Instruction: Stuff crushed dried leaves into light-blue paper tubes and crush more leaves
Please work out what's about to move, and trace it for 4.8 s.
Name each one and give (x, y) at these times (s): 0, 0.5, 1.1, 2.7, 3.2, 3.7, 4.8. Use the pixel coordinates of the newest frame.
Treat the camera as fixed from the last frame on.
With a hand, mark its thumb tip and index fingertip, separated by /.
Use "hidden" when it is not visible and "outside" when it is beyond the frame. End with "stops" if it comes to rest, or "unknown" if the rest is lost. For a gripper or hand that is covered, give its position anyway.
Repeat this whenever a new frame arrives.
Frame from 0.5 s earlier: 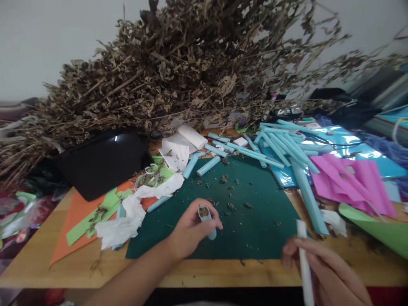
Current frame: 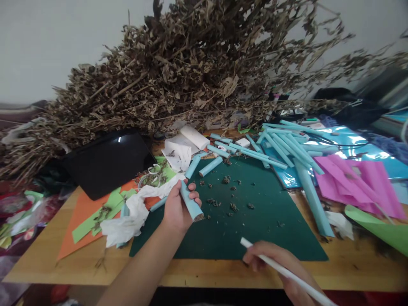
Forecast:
light-blue paper tube: (191, 201) (189, 207) (195, 213) hidden hidden (213, 238) hidden
thin white rod: (287, 273) (243, 256) (206, 242) (230, 222) (223, 219) (232, 235) (242, 232)
left hand: (183, 182)/(188, 182) (183, 184)/(186, 186) (190, 189)/(191, 191) unknown
right hand: (290, 290)/(253, 253) (225, 240)/(215, 226) (199, 240)/(188, 220) (273, 169)/(240, 234) (226, 212)/(238, 244) (239, 211)/(238, 257) (244, 204)/(242, 248)

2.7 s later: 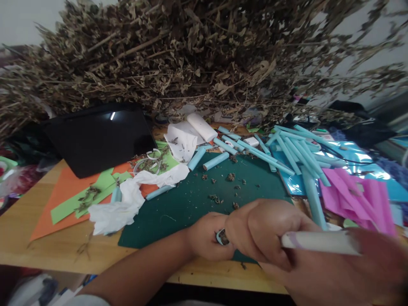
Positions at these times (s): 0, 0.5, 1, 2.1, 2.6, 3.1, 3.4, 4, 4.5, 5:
light-blue paper tube: hidden hidden (220, 238) hidden hidden (227, 239) (226, 240) (231, 245) (233, 244) (231, 241)
thin white rod: hidden (273, 232) (282, 251) (296, 250) (276, 242) (300, 270) (252, 275) (254, 290) (252, 272) (258, 285)

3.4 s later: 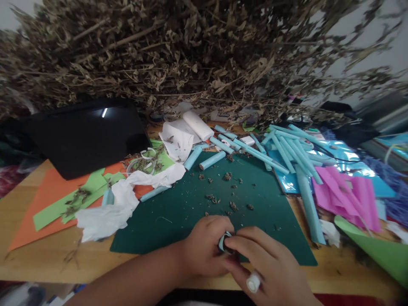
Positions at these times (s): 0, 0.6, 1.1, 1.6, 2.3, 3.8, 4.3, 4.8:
light-blue paper tube: (224, 242) (230, 248) (232, 246) (230, 243) (228, 235) (232, 243) stops
thin white rod: (254, 281) (257, 297) (253, 277) (260, 291) (288, 229) (283, 207) stops
left hand: (243, 261)/(234, 244) (236, 240)/(229, 240) (237, 240)/(227, 237) (233, 235)/(228, 234) (244, 255)/(242, 232) (252, 271)/(240, 250) (247, 267)/(240, 248) (248, 269)/(241, 247)
right hand: (232, 257)/(225, 249) (242, 254)/(233, 258) (240, 250)/(235, 256) (239, 248)/(235, 255) (269, 218)/(268, 207) (247, 246)/(243, 248) (248, 256)/(237, 243) (254, 262)/(239, 251)

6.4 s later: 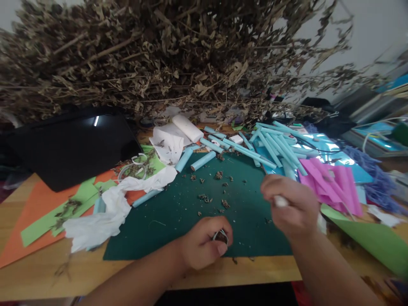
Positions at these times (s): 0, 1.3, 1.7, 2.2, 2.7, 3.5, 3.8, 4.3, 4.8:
light-blue paper tube: (220, 237) (172, 198) (173, 199) (177, 205) (176, 203) (180, 205) (183, 207) (186, 209) (185, 211)
thin white rod: (280, 201) (264, 192) stops
left hand: (228, 246)/(226, 247) (157, 175)/(163, 183) (159, 174)/(164, 183) (163, 180)/(166, 189) (162, 180)/(165, 188) (169, 179)/(173, 187) (172, 179)/(179, 187) (185, 182)/(180, 192) (186, 183)/(180, 190)
right hand: (292, 211)/(270, 206) (208, 199)/(205, 199) (211, 205)/(210, 200) (187, 232)/(196, 227) (198, 224)/(195, 219) (195, 238)/(193, 210) (193, 240)/(188, 211) (190, 231)/(189, 209) (188, 226)/(188, 216)

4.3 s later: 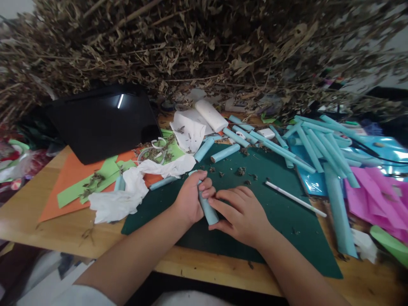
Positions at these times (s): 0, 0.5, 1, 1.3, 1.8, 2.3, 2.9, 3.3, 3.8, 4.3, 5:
light-blue paper tube: (206, 202) (204, 204) (203, 199) (203, 198) (201, 196) (212, 217) (242, 252) (241, 248) (240, 250) (242, 250) (241, 247)
left hand: (207, 172)/(200, 182) (208, 174)/(200, 180) (203, 168)/(198, 177) (204, 169)/(198, 177) (202, 168)/(194, 173) (240, 230)/(227, 227) (260, 261)/(249, 258) (254, 260)/(250, 254) (262, 269)/(250, 256) (256, 270)/(250, 257) (253, 256)/(257, 250)
right hand: (208, 226)/(208, 202) (206, 219)/(206, 209) (211, 220)/(207, 199) (213, 208)/(204, 200) (219, 208)/(215, 194) (235, 205)/(234, 192) (232, 194)/(227, 194) (251, 221)/(249, 225) (260, 267)/(245, 262) (260, 286)/(241, 277) (260, 291)/(241, 243)

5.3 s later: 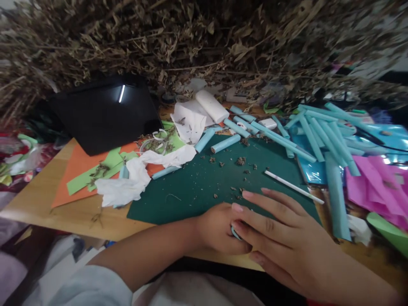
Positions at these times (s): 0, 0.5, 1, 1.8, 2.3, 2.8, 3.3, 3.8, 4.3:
left hand: (249, 242)/(247, 242) (257, 239)/(246, 237) (255, 237)/(245, 236) (257, 239)/(245, 237) (252, 247)/(247, 241) (262, 253)/(242, 234) (253, 246)/(244, 234) (247, 240)/(244, 235) (252, 242)/(249, 241)
right hand: (253, 252)/(232, 233) (264, 190)/(253, 173) (247, 194)/(243, 192) (250, 195)/(247, 199) (244, 238)/(239, 236) (252, 247)/(243, 243) (259, 243)/(243, 237) (260, 267)/(238, 232) (252, 257)/(235, 236)

